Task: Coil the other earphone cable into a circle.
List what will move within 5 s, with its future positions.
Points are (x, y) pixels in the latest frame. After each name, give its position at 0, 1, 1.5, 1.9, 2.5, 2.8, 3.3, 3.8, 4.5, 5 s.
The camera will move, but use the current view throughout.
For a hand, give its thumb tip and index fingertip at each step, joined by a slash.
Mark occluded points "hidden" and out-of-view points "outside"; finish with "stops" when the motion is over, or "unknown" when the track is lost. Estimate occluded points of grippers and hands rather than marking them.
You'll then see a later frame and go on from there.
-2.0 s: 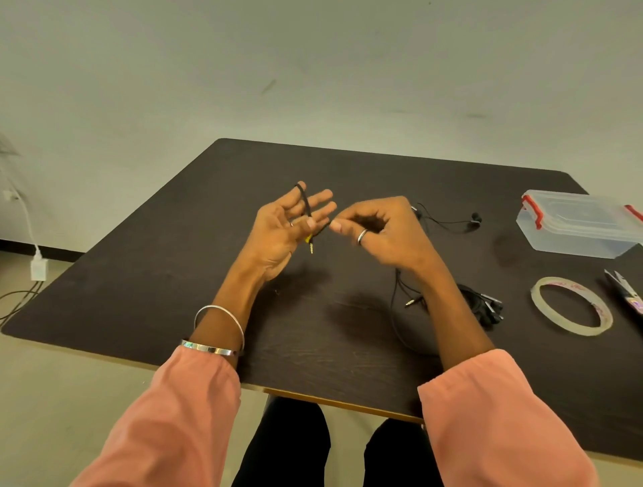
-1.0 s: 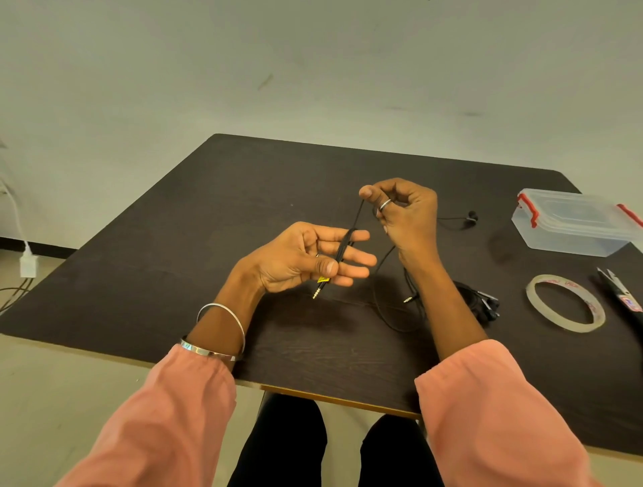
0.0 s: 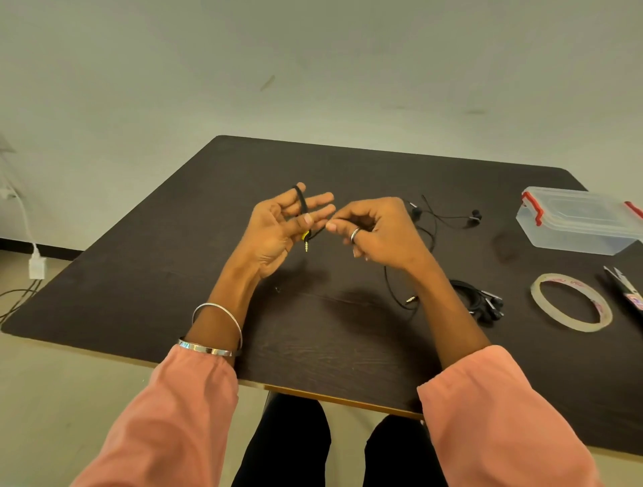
black earphones with yellow tag: (304, 209) (315, 214) (292, 204) (296, 213) (339, 245) (343, 245) (310, 211) (300, 209) (337, 233) (336, 246)
left hand: (314, 218)/(309, 187) (322, 230)/(345, 200) (295, 201)/(297, 185) (298, 206)/(304, 197) (344, 251)/(363, 233) (343, 260)/(367, 242) (309, 207)/(327, 195) (301, 210)/(307, 191) (334, 238)/(358, 230) (329, 214)/(352, 236)
right hand: (329, 221)/(329, 225) (346, 201)/(341, 210) (316, 257)/(317, 259) (315, 251)/(322, 262) (344, 219)/(350, 215) (348, 217)/(355, 213) (343, 232)/(325, 223) (320, 248)/(320, 248) (351, 218)/(338, 206) (363, 209)/(355, 197)

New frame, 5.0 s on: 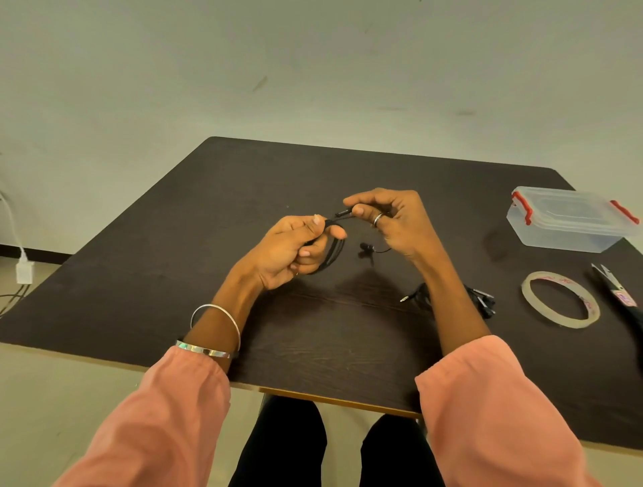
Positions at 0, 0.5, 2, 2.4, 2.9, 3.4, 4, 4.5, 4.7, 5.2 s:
black earphones with yellow tag: (330, 246) (291, 211) (340, 240) (337, 245) (333, 249) (338, 238) (328, 240) stops
left hand: (323, 215)/(345, 236) (263, 183)/(291, 189) (335, 244)/(348, 256) (328, 228)/(326, 248) (321, 224)/(320, 244) (327, 228)/(334, 249) (326, 224)/(328, 228) (319, 216)/(323, 220) stops
right hand: (356, 210)/(348, 197) (355, 218)/(342, 217) (346, 233)/(336, 226) (351, 220)/(322, 212) (331, 235)/(320, 207) (345, 229)/(328, 221) (344, 228)/(332, 226) (338, 235)/(324, 222) (329, 239)/(325, 218) (336, 226)/(328, 220)

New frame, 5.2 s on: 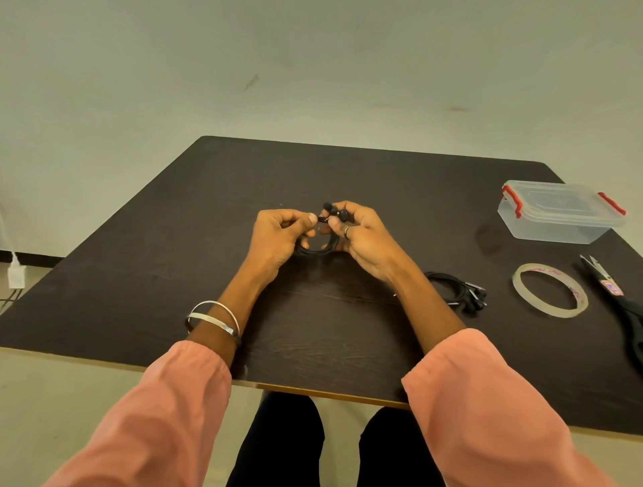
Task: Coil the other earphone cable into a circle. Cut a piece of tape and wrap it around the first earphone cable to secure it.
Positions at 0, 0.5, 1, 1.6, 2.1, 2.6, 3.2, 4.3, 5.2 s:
black earphones with yellow tag: (320, 233) (311, 240) (312, 240) (307, 235) (326, 239) (354, 274) (354, 273) (331, 268) (331, 268)
roll of clear tape: (550, 289) (550, 289) (550, 289) (550, 289) (550, 289) (550, 289) (550, 289) (539, 290) (450, 240)
left hand: (313, 215)/(317, 222) (309, 214)/(314, 220) (312, 214)/(315, 217) (302, 209)/(309, 217) (315, 216)/(328, 215) (342, 261)/(343, 261) (342, 254)/(342, 243) (418, 247)/(427, 240) (423, 236)/(425, 232)
right hand: (329, 223)/(321, 217) (364, 241)/(331, 239) (321, 242)/(330, 224) (336, 241)/(331, 235) (338, 235)/(341, 219) (368, 264)/(367, 258) (407, 272)/(367, 251) (529, 283)/(530, 274) (440, 257)/(438, 255)

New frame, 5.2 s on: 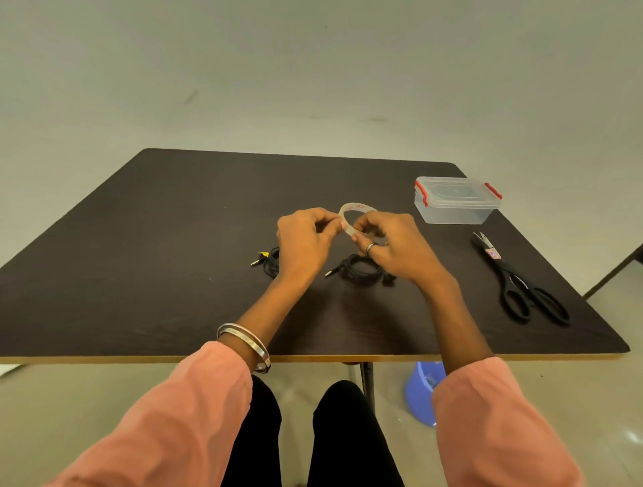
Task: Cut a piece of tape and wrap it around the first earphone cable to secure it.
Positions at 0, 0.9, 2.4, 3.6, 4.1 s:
roll of clear tape: (361, 222) (355, 223) (404, 233) (421, 235) (422, 247)
left hand: (341, 220)/(342, 217) (325, 219)/(335, 225) (367, 238)/(370, 230) (347, 229)/(345, 228) (361, 232)/(362, 233)
right hand: (355, 236)/(354, 235) (349, 227)/(348, 223) (391, 235)/(389, 232) (422, 254)/(418, 250) (491, 254)/(492, 246)

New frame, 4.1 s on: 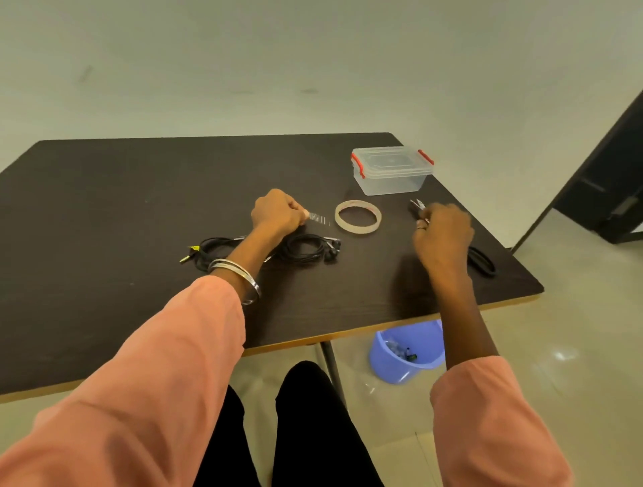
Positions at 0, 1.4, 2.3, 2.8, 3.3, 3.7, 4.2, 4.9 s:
roll of clear tape: (358, 216) (358, 216) (358, 216) (358, 216) (358, 216) (358, 216) (326, 197) (333, 213)
black-handled scissors: (472, 255) (363, 215) (340, 211) (352, 210) (357, 217) (373, 219) (382, 220) (405, 239)
left hand: (301, 213)/(303, 213) (285, 205)/(296, 212) (290, 204)/(298, 210) (276, 209)/(283, 211) (282, 198)/(288, 190) (306, 197)/(309, 183) (304, 204)/(311, 188) (316, 199)/(319, 186)
right hand: (426, 220)/(426, 212) (386, 246)/(386, 187) (380, 206)/(364, 182) (367, 240)/(379, 194) (363, 242)/(380, 207) (384, 249)/(397, 209) (396, 257)/(409, 216) (406, 264)/(430, 241)

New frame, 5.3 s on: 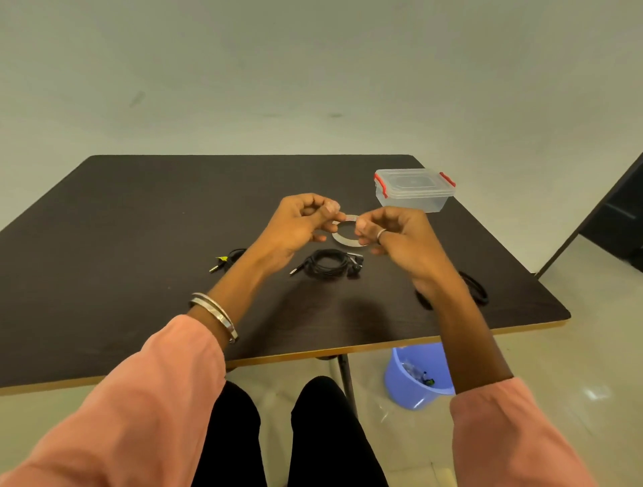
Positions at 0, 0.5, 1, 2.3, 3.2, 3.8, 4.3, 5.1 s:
black earphones with yellow tag: (234, 258) (234, 258) (234, 258) (250, 263) (249, 265) (243, 262) (237, 264) (245, 259)
piece of clear tape: (348, 217) (293, 232) (270, 244) (260, 239) (255, 252) (253, 245) (240, 238) (244, 228)
left hand: (335, 205)/(340, 209) (295, 232)/(288, 214) (266, 245)/(267, 242) (247, 269)/(248, 263) (240, 256)/(237, 247) (240, 246)/(243, 247) (240, 235)/(245, 235) (243, 230)/(250, 231)
right hand: (361, 221)/(357, 224) (297, 232)/(297, 225) (275, 249)/(271, 236) (267, 236)/(261, 237) (259, 246)/(255, 248) (261, 241)/(257, 242) (248, 242)/(244, 232) (247, 236)/(251, 223)

